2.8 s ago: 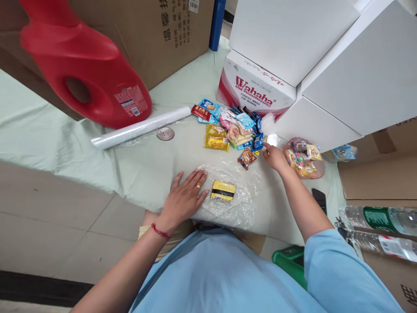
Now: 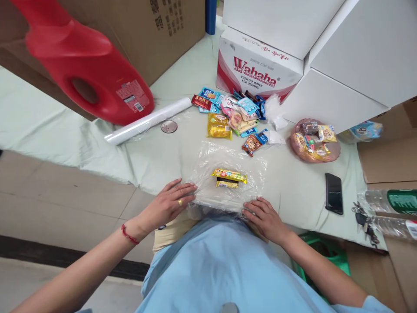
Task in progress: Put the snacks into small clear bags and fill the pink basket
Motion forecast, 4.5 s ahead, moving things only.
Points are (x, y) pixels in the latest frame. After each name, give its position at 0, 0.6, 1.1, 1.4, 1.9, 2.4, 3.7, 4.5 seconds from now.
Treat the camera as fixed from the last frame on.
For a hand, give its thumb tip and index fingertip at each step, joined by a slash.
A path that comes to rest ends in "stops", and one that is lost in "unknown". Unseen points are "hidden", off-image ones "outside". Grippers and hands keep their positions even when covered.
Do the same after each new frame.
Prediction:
long yellow snack bar: (230, 176) (230, 176) (222, 174) (236, 178) (234, 176) (222, 171) (231, 168) (235, 171)
clear plastic wrap piece: (229, 181) (230, 170) (227, 168) (224, 168) (229, 171) (217, 172) (231, 171) (235, 179)
left hand: (185, 201)/(198, 198) (194, 159)/(192, 163) (223, 195)/(230, 180) (231, 184)/(236, 172) (229, 185)/(236, 173) (221, 190)/(234, 182) (233, 184)/(232, 169) (235, 187)/(233, 168)
right hand: (253, 216)/(241, 213) (265, 173)/(263, 167) (235, 179)/(227, 177) (238, 157)/(234, 153) (232, 154)/(232, 155) (229, 183)/(220, 181) (240, 185)/(234, 185) (255, 194)/(246, 190)

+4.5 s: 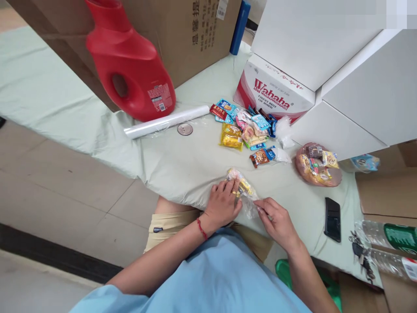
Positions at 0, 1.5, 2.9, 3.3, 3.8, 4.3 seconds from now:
yellow snack packet with black stripe: (238, 189) (236, 189) (264, 204) (317, 196) (338, 170) (330, 172)
long yellow snack bar: (242, 182) (239, 182) (264, 196) (321, 193) (339, 167) (331, 169)
clear plastic wrap piece: (244, 190) (238, 185) (266, 201) (320, 195) (338, 169) (330, 171)
left hand: (240, 198)/(240, 179) (234, 201)/(241, 190) (247, 207)/(262, 204) (231, 195)/(240, 189) (224, 189)/(230, 187) (224, 189)/(230, 187)
right hand: (261, 209)/(252, 203) (243, 184)/(242, 186) (273, 198)/(260, 195) (313, 197)/(315, 192) (338, 171)/(341, 173) (334, 174)/(330, 177)

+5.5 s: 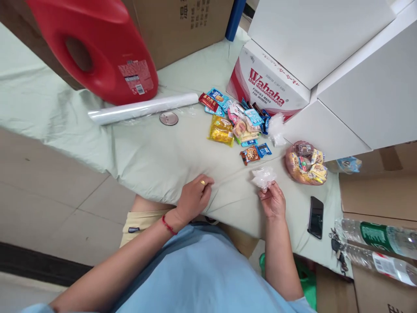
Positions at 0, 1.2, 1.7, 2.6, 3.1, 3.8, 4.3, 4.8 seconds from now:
clear plastic wrap piece: (263, 177) (229, 195) (231, 204) (235, 206) (235, 197) (233, 192) (232, 185) (231, 175)
left hand: (209, 186)/(215, 186) (228, 199)/(225, 200) (218, 200)/(213, 199) (223, 209)/(224, 200) (232, 199)/(227, 200) (222, 183)/(218, 192) (205, 173)/(204, 180) (200, 155)/(197, 152)
right hand: (268, 183)/(270, 184) (228, 203)/(229, 191) (242, 204)/(240, 201) (257, 201)/(256, 200) (249, 201)/(247, 192) (241, 205)/(243, 193) (264, 196)/(264, 194) (263, 214)/(263, 217)

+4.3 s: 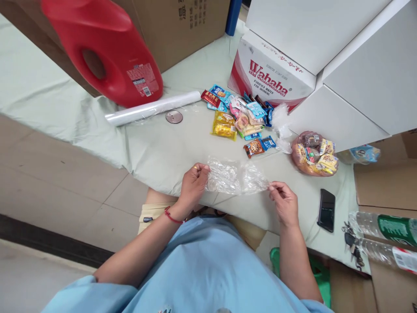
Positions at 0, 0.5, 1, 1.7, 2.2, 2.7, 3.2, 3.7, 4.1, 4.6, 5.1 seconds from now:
clear plastic wrap piece: (236, 177) (235, 167) (222, 164) (224, 182) (232, 175) (232, 184) stops
pink snack packet: (242, 123) (242, 123) (242, 123) (242, 123) (242, 123) (242, 123) (242, 123) (241, 122) (249, 122) (227, 177) (232, 172)
left hand: (209, 166)/(209, 173) (204, 149)/(201, 146) (230, 183)/(227, 178) (191, 181)/(187, 179) (220, 172)/(227, 169) (219, 176)/(221, 160) (211, 177)/(215, 161) stops
right hand: (268, 187)/(268, 186) (267, 204)/(267, 207) (229, 207)/(223, 204) (258, 178)/(256, 181) (256, 190)/(253, 190) (258, 185)/(255, 175) (257, 161)/(252, 159) (238, 129)/(240, 121) (253, 126)/(252, 125) (240, 171)/(237, 163) (241, 178)/(235, 169)

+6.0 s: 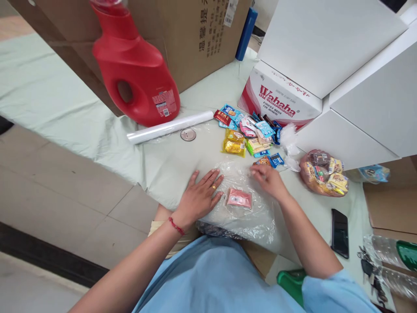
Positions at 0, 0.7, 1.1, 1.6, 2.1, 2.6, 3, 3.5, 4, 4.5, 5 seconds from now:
light blue snack packet: (265, 130) (267, 157) (243, 196) (245, 195) (237, 199) (242, 199) stops
left hand: (221, 192)/(226, 177) (222, 192)/(225, 177) (222, 192)/(225, 177) (221, 191)/(224, 178) (221, 191)/(224, 178) (211, 191)/(219, 174) (196, 208)/(217, 196) (212, 195)/(219, 188) (205, 200)/(220, 187) (206, 219)/(224, 204) (210, 217)/(221, 207)
right hand: (253, 171)/(248, 167) (271, 163)/(266, 158) (246, 216)/(239, 199) (244, 207)/(244, 189) (239, 209)/(234, 193) (261, 223)/(259, 210) (259, 238)/(256, 227) (266, 226)/(257, 221) (267, 200)/(259, 188) (264, 201)/(256, 187) (269, 207)/(276, 187)

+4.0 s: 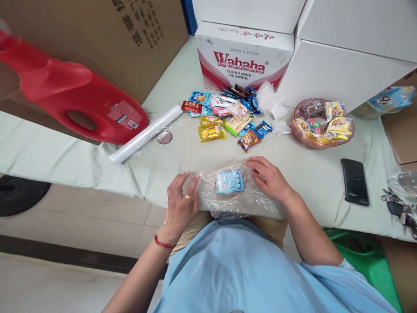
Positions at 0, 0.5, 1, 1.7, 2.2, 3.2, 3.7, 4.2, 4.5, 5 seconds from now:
clear plastic wrap piece: (236, 190) (238, 190) (237, 186) (227, 174) (226, 176) (226, 172) (227, 172) (231, 172) (231, 173) (220, 178)
left hand: (195, 192)/(201, 176) (203, 208)/(214, 190) (207, 205)/(213, 194) (202, 188)/(205, 191) (211, 198)/(203, 187) (204, 186)/(203, 186) (198, 204)/(199, 202) (207, 183)/(208, 178) (203, 178)/(201, 176) (193, 175)/(197, 177)
right hand: (255, 173)/(242, 165) (258, 175)/(245, 164) (257, 180)/(260, 158) (256, 181)/(253, 183) (247, 169)/(250, 173) stops

